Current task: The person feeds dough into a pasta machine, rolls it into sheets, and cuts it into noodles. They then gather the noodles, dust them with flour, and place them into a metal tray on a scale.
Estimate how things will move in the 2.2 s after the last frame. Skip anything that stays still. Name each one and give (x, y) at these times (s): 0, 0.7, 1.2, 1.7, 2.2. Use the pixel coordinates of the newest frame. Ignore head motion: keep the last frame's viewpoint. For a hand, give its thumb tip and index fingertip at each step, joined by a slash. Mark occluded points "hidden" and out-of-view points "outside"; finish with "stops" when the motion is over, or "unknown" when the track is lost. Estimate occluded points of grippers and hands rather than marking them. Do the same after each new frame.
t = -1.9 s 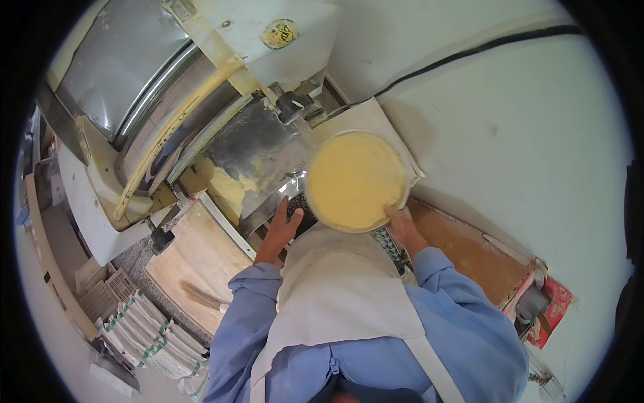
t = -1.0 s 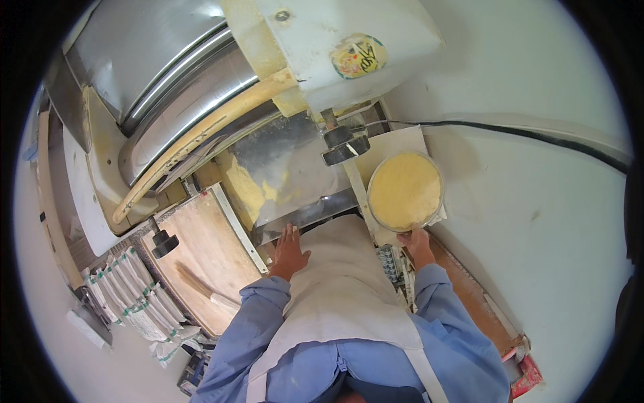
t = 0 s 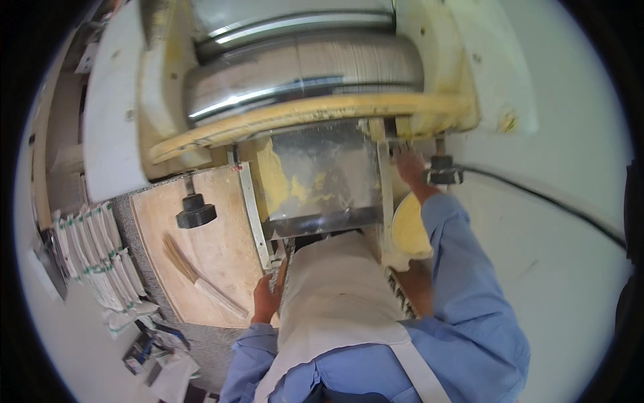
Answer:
left hand: (277, 285)/(271, 276) (276, 285)/(271, 272) (274, 282)/(269, 268) (274, 280)/(271, 265) (273, 274)/(270, 258)
right hand: (398, 153)/(397, 147) (388, 145)/(385, 140) (389, 147)/(388, 145) (389, 153)/(386, 140) (393, 149)/(389, 138)

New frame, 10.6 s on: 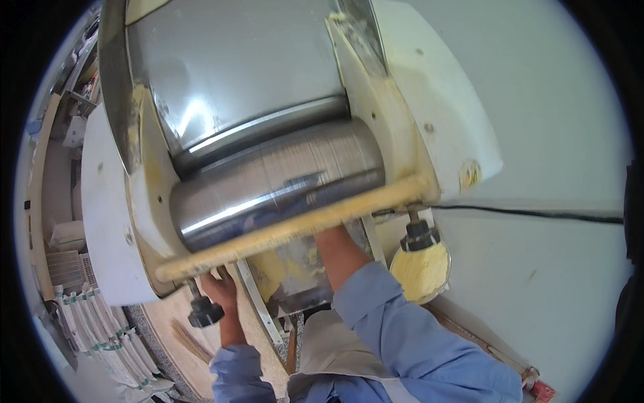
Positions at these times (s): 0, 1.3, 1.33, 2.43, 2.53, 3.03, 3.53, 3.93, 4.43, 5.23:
left hand: (217, 264)/(209, 259) (251, 334)/(233, 330) (251, 334)/(233, 330) (244, 335)/(219, 332) (221, 341)/(192, 338) (48, 149)/(43, 116) outside/(141, 9) outside/(145, 5) (154, 20)/(142, 21) (176, 99)/(176, 35)
right hand: (334, 176)/(322, 169) (379, 207)/(377, 205) (378, 206)/(377, 204) (348, 331)/(349, 321) (326, 335)/(326, 321) outside outside outside outside (309, 8)/(284, 6)

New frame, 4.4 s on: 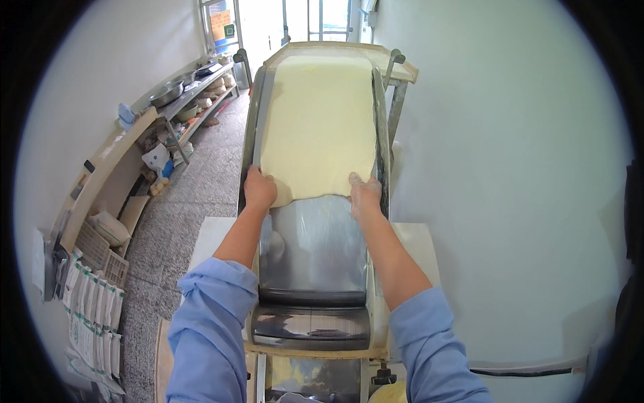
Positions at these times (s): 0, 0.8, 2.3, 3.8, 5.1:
pale yellow dough sheet: (319, 131) (316, 194) (317, 234) (318, 236) (320, 221)
left hand: (268, 178)/(259, 169) (270, 249)/(281, 208) (282, 266)/(290, 236) (289, 270)/(296, 238) (305, 264)/(301, 238)
right hand: (350, 174)/(354, 169) (364, 223)/(349, 215) (354, 262)/(347, 258) (344, 268)/(343, 249) (341, 265)/(336, 244)

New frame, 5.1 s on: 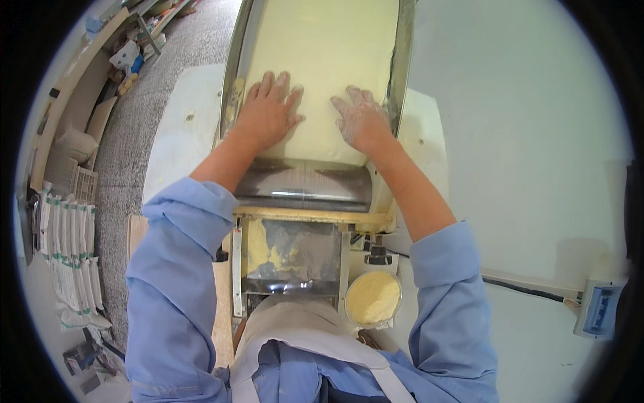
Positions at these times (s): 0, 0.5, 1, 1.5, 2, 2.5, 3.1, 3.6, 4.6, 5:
pale yellow dough sheet: (320, 73) (320, 70) (297, 132) hidden hidden hidden hidden hidden hidden hidden
bunch of cut noodles: hidden hidden hidden hidden (291, 214) (291, 214) (299, 217) (300, 221) (297, 255) (293, 247)
left hand: (299, 115)/(297, 87) (301, 113)/(294, 83) (241, 229)/(249, 189) (271, 303)/(269, 287) (262, 286)/(254, 273) (280, 221)/(251, 202) (298, 205)/(289, 189) (294, 229)/(291, 214) (248, 261)/(288, 239) (273, 257)/(292, 259)
right hand: (340, 121)/(336, 97) (328, 100)/(335, 71) (323, 104)/(315, 86) (370, 290)/(376, 285) (350, 287)/(349, 284) (318, 210)/(336, 201) (297, 201)/(305, 191) (282, 230)/(285, 220) (302, 296)/(304, 292) (357, 287)/(364, 280)

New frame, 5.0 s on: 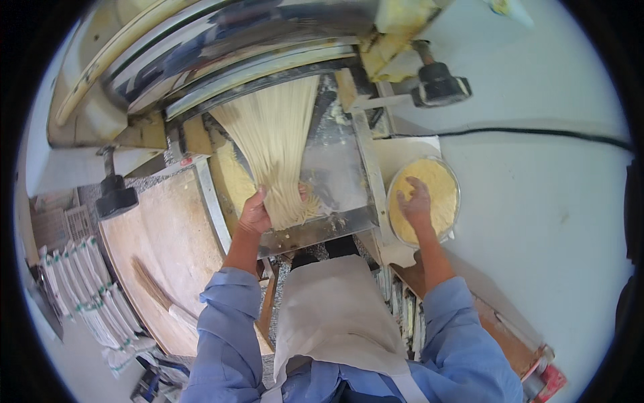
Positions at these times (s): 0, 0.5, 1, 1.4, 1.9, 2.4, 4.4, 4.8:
bunch of cut noodles: (276, 151) (268, 153) (260, 157) (260, 156) (257, 159) (259, 154) (251, 152) (251, 157)
left hand: (259, 183)/(291, 178) (257, 173)/(298, 169) (259, 172)/(299, 167) (276, 179)/(306, 175) (286, 188)/(310, 182) (283, 187)/(308, 181) (298, 188)/(311, 169) (290, 192)/(311, 182)
right hand: (396, 193)/(403, 181) (382, 188)/(378, 179) (300, 149)/(299, 143) (304, 161)/(303, 159) (280, 139)/(282, 135) (340, 148)/(350, 140) (331, 142)/(330, 151) (272, 145)/(261, 155)

